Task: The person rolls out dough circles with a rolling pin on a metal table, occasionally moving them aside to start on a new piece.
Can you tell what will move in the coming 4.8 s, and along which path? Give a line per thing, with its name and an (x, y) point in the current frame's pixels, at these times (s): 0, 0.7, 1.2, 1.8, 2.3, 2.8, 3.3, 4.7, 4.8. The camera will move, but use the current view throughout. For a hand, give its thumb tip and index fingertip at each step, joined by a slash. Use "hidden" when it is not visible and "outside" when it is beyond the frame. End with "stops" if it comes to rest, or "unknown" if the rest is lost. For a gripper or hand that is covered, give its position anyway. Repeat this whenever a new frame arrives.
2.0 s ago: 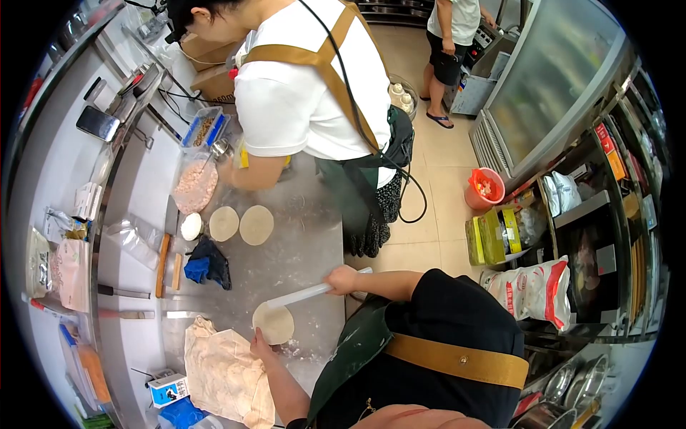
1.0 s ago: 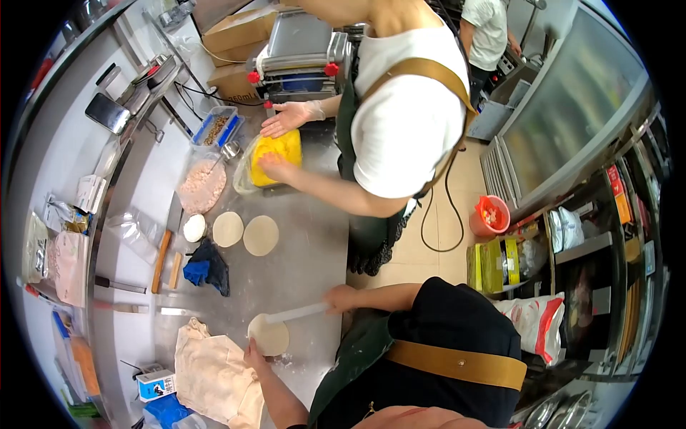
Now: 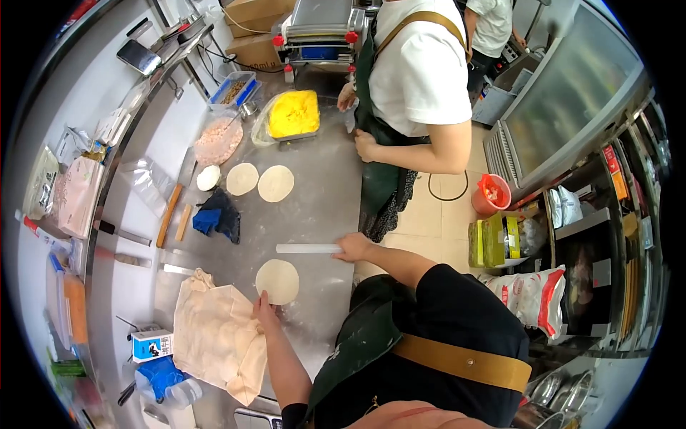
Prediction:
round dough wrapper: (278, 282) (277, 282) (277, 281) (294, 277) (286, 272) (282, 271) (286, 273) stops
left hand: (263, 291)/(265, 291) (261, 279)/(264, 280) (277, 282)/(269, 278) (290, 282)/(287, 283) (278, 279)/(276, 273) (278, 277)/(275, 274) (286, 281)/(278, 277) stops

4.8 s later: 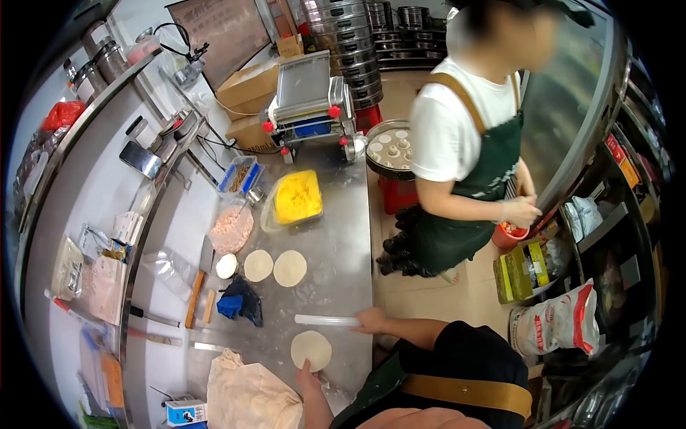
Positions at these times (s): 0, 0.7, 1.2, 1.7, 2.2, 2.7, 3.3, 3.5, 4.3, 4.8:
round dough wrapper: (311, 351) (311, 351) (311, 351) (311, 351) (311, 351) (311, 351) (308, 346) (313, 342) (353, 340) (296, 323)
left hand: (305, 360)/(303, 357) (306, 358)/(304, 356) (305, 358)/(304, 356) (305, 358)/(303, 355) (305, 359)/(303, 355) (304, 359)/(304, 356) (298, 347)/(299, 345) (307, 343)/(305, 341) (349, 344)/(347, 342) (289, 325)/(289, 324)

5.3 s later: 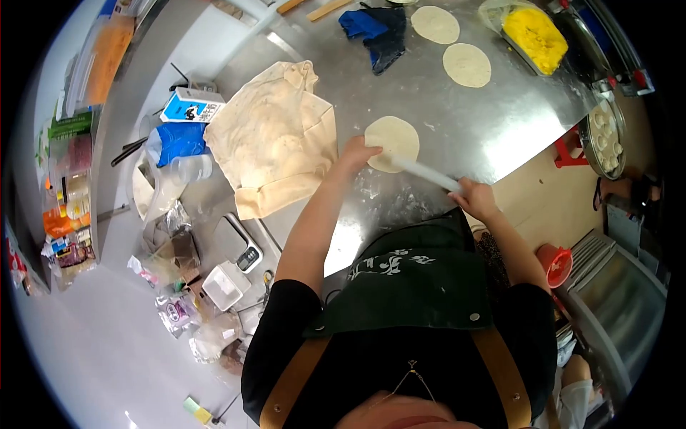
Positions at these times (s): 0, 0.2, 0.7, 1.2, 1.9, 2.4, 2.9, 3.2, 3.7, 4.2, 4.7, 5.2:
white rolling pin: (438, 178) (439, 182) (411, 157) (408, 158) (426, 179) (410, 160) (406, 150) (422, 173) (434, 199) stops
left hand: (381, 147)/(381, 141) (383, 143)/(384, 137) (375, 136)/(378, 134) (387, 134)/(382, 132) (399, 147)/(393, 138) (375, 149)/(373, 143) (378, 140)/(376, 135) (377, 143)/(368, 136) (380, 140)/(373, 132) (368, 132)/(365, 133) stops
right hand: (451, 196)/(462, 187) (449, 187)/(449, 176) (413, 138)/(419, 121) (412, 130)/(422, 107) (440, 182)/(436, 168) (415, 152)/(415, 136) (404, 122)/(409, 99) (427, 180)/(427, 158) (440, 207)/(447, 199) (435, 202)/(440, 188) stops

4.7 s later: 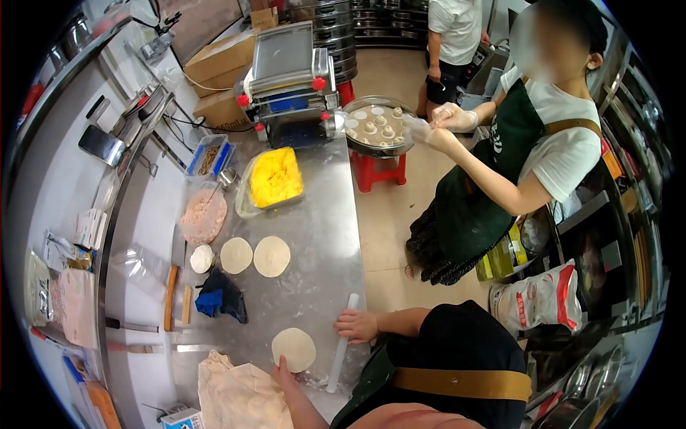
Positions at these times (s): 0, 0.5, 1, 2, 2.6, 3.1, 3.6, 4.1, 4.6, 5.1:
white rolling pin: (344, 342) (344, 342) (343, 342) (343, 342) (343, 343) (343, 343) (343, 343) (343, 343) (329, 348) (304, 336)
right hand: (352, 341)/(342, 333) (351, 342)/(342, 334) (352, 342)/(342, 334) (352, 340)/(341, 334) (352, 340)/(341, 334) (353, 340)/(342, 334) (353, 341)/(343, 334) (351, 338)/(342, 333) (335, 332)/(329, 331) (292, 324)/(281, 313)

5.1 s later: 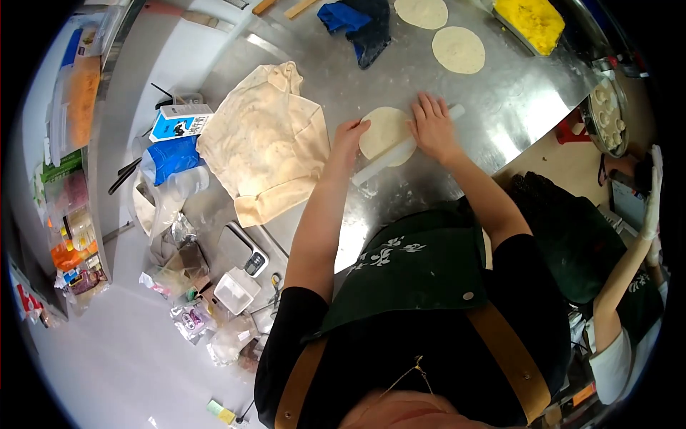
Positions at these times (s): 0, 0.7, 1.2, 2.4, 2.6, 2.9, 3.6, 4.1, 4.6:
white rolling pin: (408, 145) (415, 162) (406, 143) (412, 161) (404, 149) (396, 151) (424, 167) (401, 146) (397, 141)
left hand: (368, 120)/(372, 120) (388, 138)/(383, 127) (365, 135)/(363, 126) (369, 138)/(365, 127) (365, 141)/(364, 131) (365, 129)/(364, 126) (386, 147)/(383, 136) (362, 139)/(362, 131) (367, 133)/(365, 128)
right hand: (412, 123)/(415, 103) (432, 161)/(428, 142) (418, 142)/(416, 127) (434, 161)/(429, 147) (412, 145)/(410, 129) (402, 119)/(403, 97) (437, 170)/(433, 155) (399, 128)/(402, 110) (393, 116)/(396, 90)

